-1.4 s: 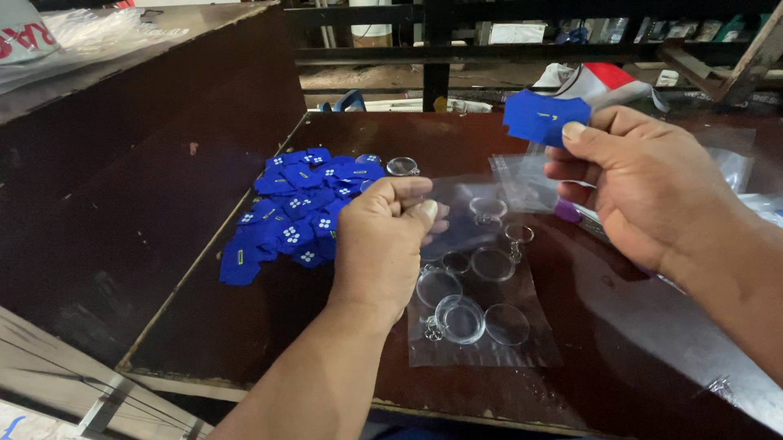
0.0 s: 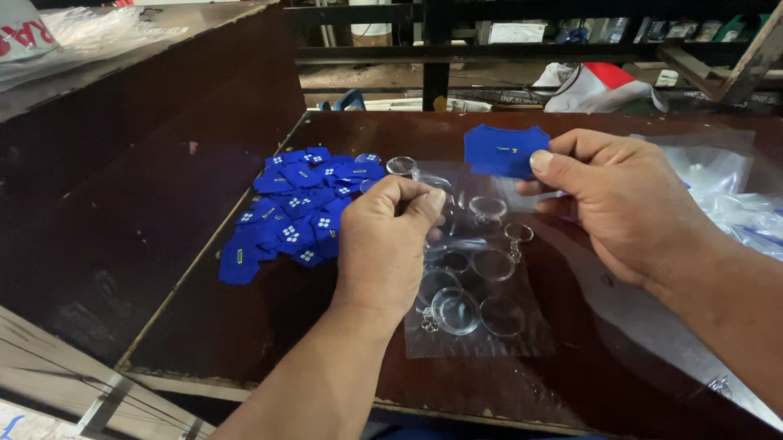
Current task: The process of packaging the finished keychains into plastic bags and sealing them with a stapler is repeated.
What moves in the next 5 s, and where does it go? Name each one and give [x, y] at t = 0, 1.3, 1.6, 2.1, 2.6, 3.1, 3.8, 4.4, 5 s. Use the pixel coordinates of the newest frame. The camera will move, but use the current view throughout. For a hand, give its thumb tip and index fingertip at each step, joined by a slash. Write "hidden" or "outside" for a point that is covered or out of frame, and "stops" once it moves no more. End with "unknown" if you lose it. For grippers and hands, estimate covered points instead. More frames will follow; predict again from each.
clear plastic bag with keychain parts: [477, 263] [474, 263] [471, 265] [471, 265] [471, 263] [450, 253] [461, 259] [469, 263] [473, 264]
blue fabric piece with yellow label: [505, 150] [498, 161] [511, 149] [504, 167] [467, 203] hidden hidden [537, 130] [527, 120]
left hand: [441, 194]/[442, 202] [445, 200]/[445, 205] [440, 196]/[446, 208] [440, 196]/[448, 203] [440, 196]/[445, 204] [414, 193]/[424, 199] [418, 197]/[423, 203] [429, 200]/[433, 203] [439, 198]/[442, 196]
right hand: [533, 159]/[530, 170] [528, 167]/[524, 177] [544, 155]/[533, 166] [537, 168]/[525, 186] [552, 142]/[526, 166] [468, 180]/[456, 170] [521, 141]/[518, 150] [535, 143]/[512, 135] [542, 130]/[540, 131]

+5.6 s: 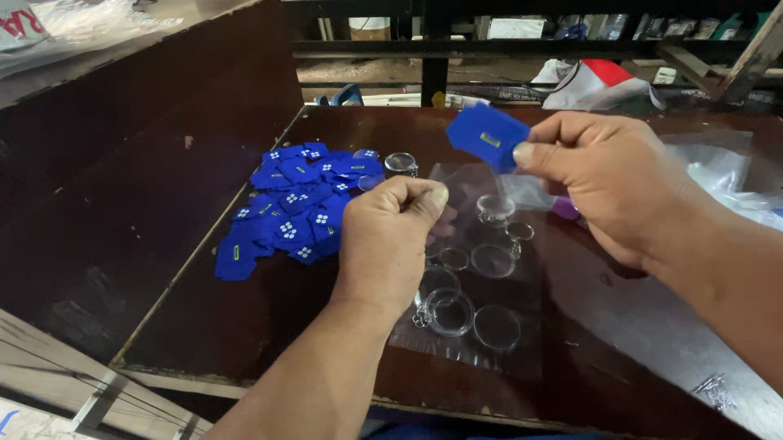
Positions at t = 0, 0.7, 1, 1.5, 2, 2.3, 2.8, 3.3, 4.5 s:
clear plastic bag with keychain parts: [472, 269] [476, 265] [476, 265] [476, 266] [477, 266] [477, 266] [474, 261] [496, 190] [528, 213]
blue fabric piece with yellow label: [488, 137] [505, 144] [499, 136] [508, 149] [496, 160] [499, 162] [476, 236] [508, 181] [520, 211]
left hand: [444, 193]/[453, 197] [444, 190]/[452, 191] [445, 190]/[449, 187] [448, 193]/[455, 196] [450, 196]/[458, 194] [451, 196]/[458, 193] [446, 192]/[451, 183] [481, 218]/[467, 204] [296, 224]/[289, 240]
right hand: [515, 153]/[520, 156] [519, 155]/[512, 166] [519, 139]/[503, 137] [519, 141]/[523, 165] [517, 156]/[497, 158] [515, 159]/[485, 95] [505, 175]/[489, 167] [537, 96]/[526, 54] [545, 199]/[530, 196]

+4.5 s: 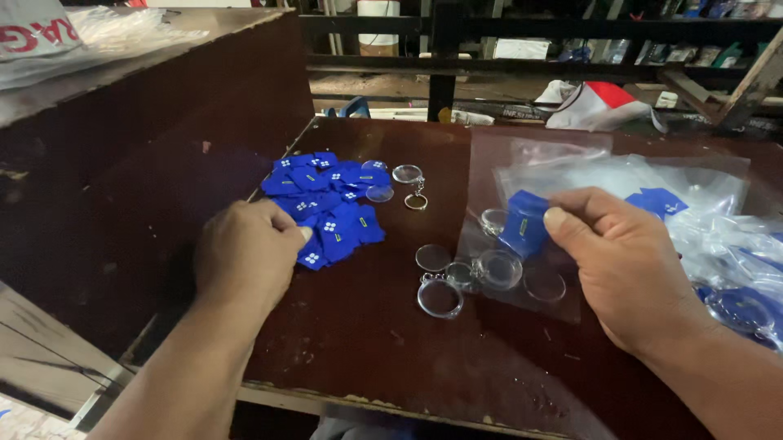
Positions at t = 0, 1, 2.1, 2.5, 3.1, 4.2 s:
clear plastic bag with keychain parts: [532, 226] [526, 242] [526, 240] [519, 261] [516, 292] [532, 234]
blue fabric piece with yellow label: [525, 224] [525, 242] [526, 241] [522, 258] [507, 268] [525, 228]
blue fabric piece with four white dots: hidden [274, 192] [262, 187] [418, 201] [508, 211] [558, 193]
left hand: [305, 230]/[297, 246] [277, 206]/[269, 208] [272, 196]/[270, 189] [415, 205]/[425, 180] [504, 222]/[507, 216] [491, 159]/[506, 172]
right hand: [549, 214]/[535, 210] [543, 221]/[527, 222] [543, 221]/[531, 215] [543, 228]/[528, 228] [524, 239]/[508, 239] [558, 206]/[567, 215]

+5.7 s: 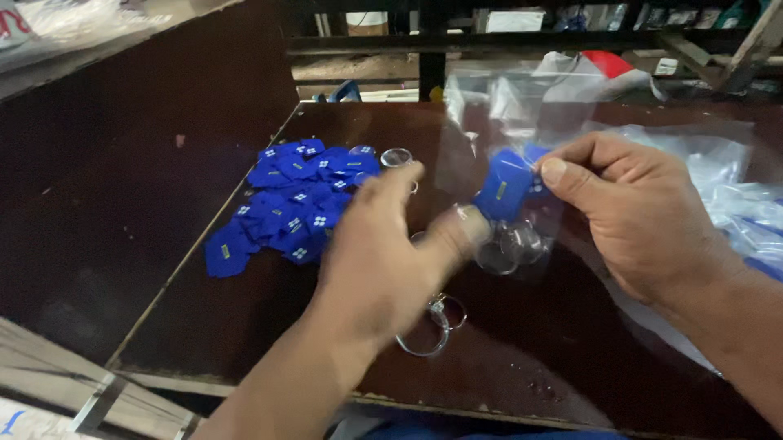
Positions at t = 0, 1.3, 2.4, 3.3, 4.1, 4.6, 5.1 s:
clear plastic bag with keychain parts: [511, 177] [513, 278] [493, 244] [505, 244] [504, 250] stops
blue fabric piece with yellow label: [503, 188] [482, 278] [471, 261] stops
blue fabric piece with four white dots: [537, 171] [544, 158] [586, 102] [525, 139] [553, 118] [530, 143] [518, 157]
left hand: [476, 217]/[417, 162] [481, 179]/[485, 206] [463, 178]/[470, 180] [470, 181]/[478, 201] stops
right hand: [545, 166]/[540, 171] [556, 146]/[551, 144] [580, 110]/[584, 108] [538, 132]/[531, 139] [565, 116]/[563, 116] [547, 136]/[539, 150] [536, 144]/[533, 124]

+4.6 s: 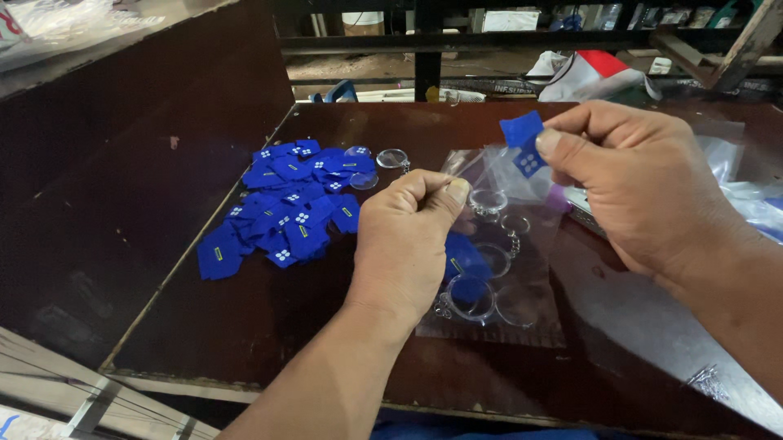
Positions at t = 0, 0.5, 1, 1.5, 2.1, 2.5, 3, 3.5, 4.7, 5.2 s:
clear plastic bag with keychain parts: [497, 249] [494, 248] [494, 246] [500, 229] [516, 213] [512, 211] [532, 188] [506, 162] [497, 243] [526, 292]
blue fabric piece with yellow label: [465, 265] [465, 265] [463, 265] [472, 258] [487, 243] [481, 232] [507, 219] [491, 212] [488, 274] [510, 301]
blue fabric piece with four white dots: [524, 143] [512, 157] [508, 173] [528, 171] [541, 234] [538, 231] [554, 243] [512, 238] [519, 282] [528, 336]
left hand: [464, 184]/[471, 201] [462, 180]/[469, 197] [462, 182]/[464, 198] [453, 164]/[465, 178] [497, 182]/[462, 148] [459, 205]/[446, 156] [496, 204]/[475, 179] [467, 183]/[462, 186] [492, 162]/[482, 213] [526, 229]/[537, 175]
right hand: [540, 136]/[533, 150] [529, 144]/[527, 124] [551, 153]/[553, 120] [538, 137]/[532, 134] [544, 116]/[548, 123] [537, 118]/[527, 134] [551, 59]/[548, 69] [530, 174]/[523, 164] [530, 222]/[495, 197] [523, 217]/[513, 227]

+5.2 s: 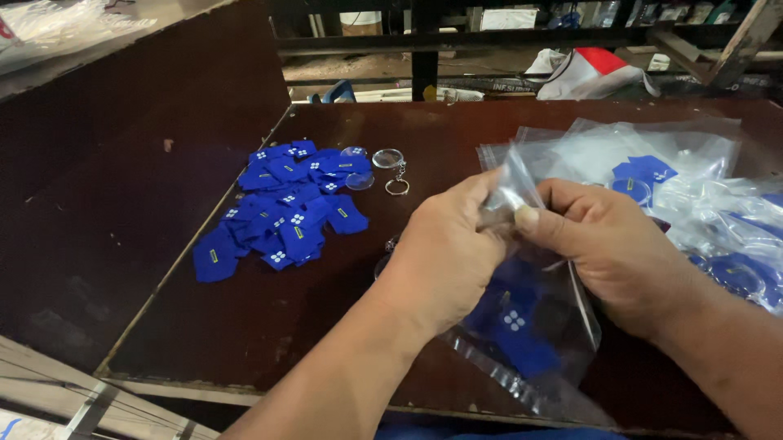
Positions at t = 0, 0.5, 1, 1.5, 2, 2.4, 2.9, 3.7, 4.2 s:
clear plastic bag with keychain parts: [520, 291] [536, 282] [537, 284] [537, 290] [534, 302] [535, 302] [536, 307] [527, 278] [526, 304]
blue fabric piece with yellow label: [504, 299] [523, 279] [525, 283] [524, 302] [527, 308] [528, 300] [538, 294] [518, 280] [526, 298]
blue fabric piece with four white dots: [522, 335] [535, 310] [540, 316] [552, 338] [551, 342] [549, 333] [550, 328] [542, 308] [555, 321]
left hand: [519, 227]/[530, 173] [391, 168]/[411, 165] [455, 238]/[427, 184] [501, 237]/[499, 251] [513, 242]/[498, 265] [500, 251]/[479, 264] [495, 236]/[512, 217] [493, 227]/[483, 250] [488, 232]/[487, 246]
right hand: [517, 215]/[508, 226] [551, 187]/[556, 203] [549, 192]/[555, 207] [537, 205]/[528, 200] [533, 199]/[523, 212] [529, 211]/[515, 212] [544, 221]/[541, 217] [524, 215]/[514, 223] [512, 234]/[500, 236]

